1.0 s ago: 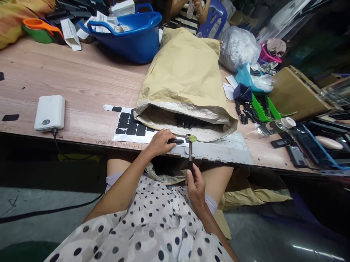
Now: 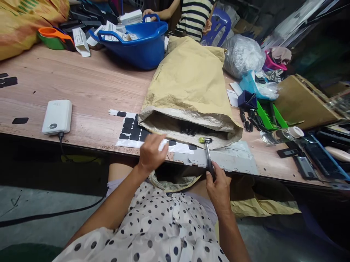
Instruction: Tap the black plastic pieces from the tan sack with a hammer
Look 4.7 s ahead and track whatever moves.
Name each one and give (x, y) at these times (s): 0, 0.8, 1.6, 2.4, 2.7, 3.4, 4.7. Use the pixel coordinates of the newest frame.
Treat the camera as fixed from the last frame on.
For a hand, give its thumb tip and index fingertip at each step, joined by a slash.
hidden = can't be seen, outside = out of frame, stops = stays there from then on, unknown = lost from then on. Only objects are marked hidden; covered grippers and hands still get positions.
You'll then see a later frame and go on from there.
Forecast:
small hammer with black handle: (208, 156) (211, 165) (211, 165) (189, 149) (191, 149) (187, 159) (187, 154)
tan woven sack: (190, 91) (188, 87) (178, 85) (181, 89) stops
left hand: (165, 143)/(167, 136) (149, 103)/(147, 106) (127, 103)/(122, 102) (175, 147)/(174, 143) (172, 146)/(173, 144) (171, 146)/(172, 143) (170, 141)/(170, 141)
right hand: (208, 171)/(209, 161) (207, 124)/(219, 117) (185, 111)/(200, 104) (189, 156)/(191, 151) (193, 156)/(192, 155) (190, 168)/(188, 154) (193, 164)/(189, 153)

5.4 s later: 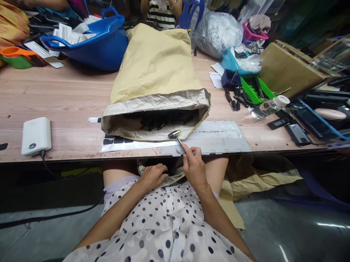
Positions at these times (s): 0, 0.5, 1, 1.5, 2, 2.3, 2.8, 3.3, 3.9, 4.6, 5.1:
small hammer with black handle: (182, 146) (182, 145) (184, 146) (183, 151) (185, 152) (182, 153) (178, 156) (187, 147) (185, 147) stops
black plastic piece: hidden (146, 123) (167, 139) (167, 144) (168, 143) (165, 142) (165, 142) (167, 145) hidden hidden hidden
left hand: (165, 172)/(166, 172) (145, 125)/(146, 119) (167, 142)/(167, 138) (167, 145)/(167, 144) (167, 144)/(168, 142) (167, 143)/(168, 141) (166, 143)/(169, 141) (169, 148)/(169, 147) (166, 172)/(168, 168) (156, 105)/(155, 96) (154, 102)/(155, 96)
right hand: (186, 155)/(181, 144) (186, 154)/(181, 144) (188, 154)/(183, 142) (186, 160)/(182, 147) (188, 162)/(184, 149) (187, 163)/(182, 149) (182, 163)/(177, 152) (191, 156)/(185, 146) stops

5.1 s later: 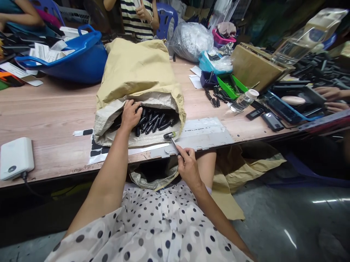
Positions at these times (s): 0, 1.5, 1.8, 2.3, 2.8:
black plastic piece: hidden (156, 142) (156, 142) (156, 142) (156, 151)
left hand: (141, 109)/(142, 103) (157, 144)/(157, 142) (157, 144)/(158, 142) (157, 145)/(157, 142) (159, 152)/(157, 152)

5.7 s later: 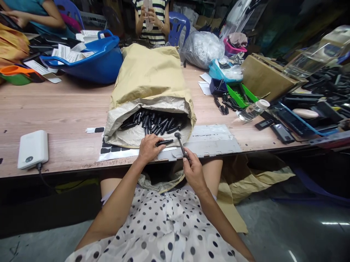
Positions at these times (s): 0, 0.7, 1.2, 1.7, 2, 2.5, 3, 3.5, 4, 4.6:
small hammer with black handle: (183, 149) (182, 149) (180, 150) (180, 150) (181, 150) (178, 150) (172, 153) (184, 150) (182, 151) (181, 150)
black plastic piece: (147, 131) (147, 131) (146, 132) (140, 133) (162, 140) (163, 141) (163, 141) (164, 142) (168, 170) hidden
left hand: (163, 144)/(164, 141) (160, 176)/(162, 174) (149, 133)/(146, 134) (140, 137)/(139, 136) (159, 143)/(161, 140) (161, 145)/(162, 141) (161, 145)/(163, 142) (161, 145)/(163, 141) (166, 169)/(169, 168) (160, 138)/(159, 135)
right hand: (185, 158)/(182, 146) (183, 158)/(182, 146) (183, 160)/(179, 149) (182, 161)/(179, 149) (183, 162)/(180, 149) (180, 161)/(176, 148) (176, 163)/(170, 150) (185, 160)/(182, 147) (183, 161)/(180, 148) (182, 161)/(179, 148)

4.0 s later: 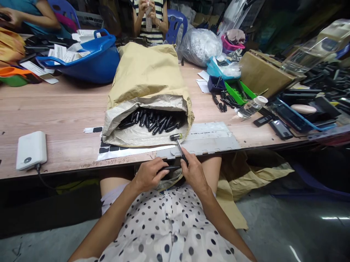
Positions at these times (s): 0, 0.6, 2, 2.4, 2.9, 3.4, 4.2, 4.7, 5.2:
small hammer with black handle: (180, 149) (180, 148) (177, 148) (171, 151) (169, 150) (178, 149) stops
black plastic piece: hidden (154, 134) (160, 139) (158, 140) (158, 139) (159, 139) hidden hidden hidden
black plastic piece: hidden hidden hidden hidden hidden (152, 126) (152, 126) (147, 131) (159, 138)
left hand: (166, 168)/(168, 166) (159, 136)/(158, 134) (158, 142)/(159, 139) (159, 142)/(160, 139) (159, 142)/(160, 139) (157, 142)/(158, 140) (164, 151)/(164, 149) (147, 133)/(145, 132) (157, 141)/(158, 138)
right hand: (182, 160)/(179, 146) (182, 160)/(178, 147) (179, 159)/(176, 147) (174, 161)/(170, 148) (172, 161)/(168, 148) (179, 161)/(178, 147) (178, 161)/(177, 146) (178, 161)/(177, 146) (179, 163)/(178, 150)

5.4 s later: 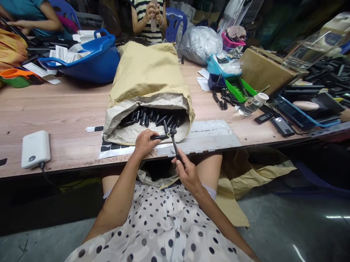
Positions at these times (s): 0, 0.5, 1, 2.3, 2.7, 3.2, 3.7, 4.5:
black plastic piece: (166, 127) (166, 127) (166, 127) (166, 127) (166, 128) (161, 135) (158, 136) (157, 136)
left hand: (157, 140)/(159, 137) (158, 140)/(159, 137) (159, 140)/(159, 137) (158, 175)/(160, 173) (162, 138)/(170, 135) (159, 137)/(161, 136) stops

